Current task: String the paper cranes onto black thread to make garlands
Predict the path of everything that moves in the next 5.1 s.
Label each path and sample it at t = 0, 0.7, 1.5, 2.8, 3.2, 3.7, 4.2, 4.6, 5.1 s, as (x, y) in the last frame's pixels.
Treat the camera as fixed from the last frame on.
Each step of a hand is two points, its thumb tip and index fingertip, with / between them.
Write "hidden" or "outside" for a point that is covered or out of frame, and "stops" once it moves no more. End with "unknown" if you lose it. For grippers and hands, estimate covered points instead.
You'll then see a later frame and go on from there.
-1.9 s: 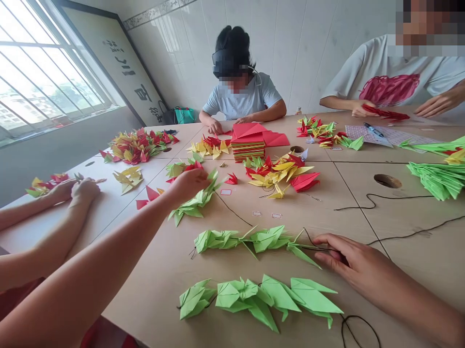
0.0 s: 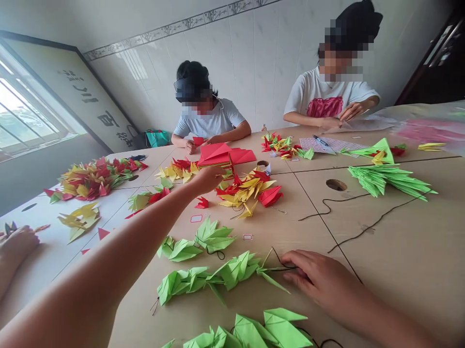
green paper crane: hidden (292, 251) (320, 240) (228, 203) (208, 206) (143, 210) (153, 201) (162, 208) (196, 223)
green crane garland on black thread: (218, 276) (235, 270) (247, 279) (220, 280) (204, 273) stops
right hand: (289, 271)/(282, 271) (295, 256)/(290, 247) (314, 233)/(323, 255) (253, 188)/(268, 211) (235, 194)/(248, 219) (254, 197)/(260, 203) (265, 208)/(266, 204) (262, 199)/(265, 203) (238, 234)/(233, 247)

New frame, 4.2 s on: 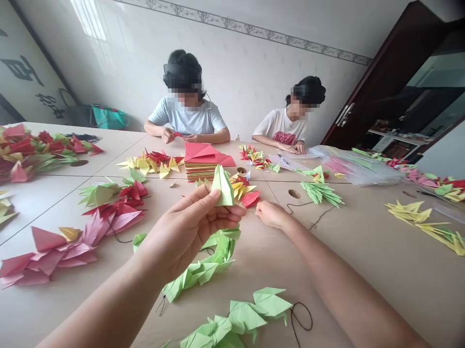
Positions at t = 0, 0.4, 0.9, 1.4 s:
green paper crane: (222, 186) (232, 193) (251, 208) (213, 181)
green crane garland on black thread: (208, 266) (208, 266) (208, 266) (227, 261)
left hand: (220, 192)/(232, 193) (229, 197)/(243, 203) (250, 211)/(258, 215) (217, 194)/(207, 194)
right hand: (252, 208)/(251, 205) (269, 197)/(271, 200) (257, 223)/(257, 233) (262, 210)/(266, 223)

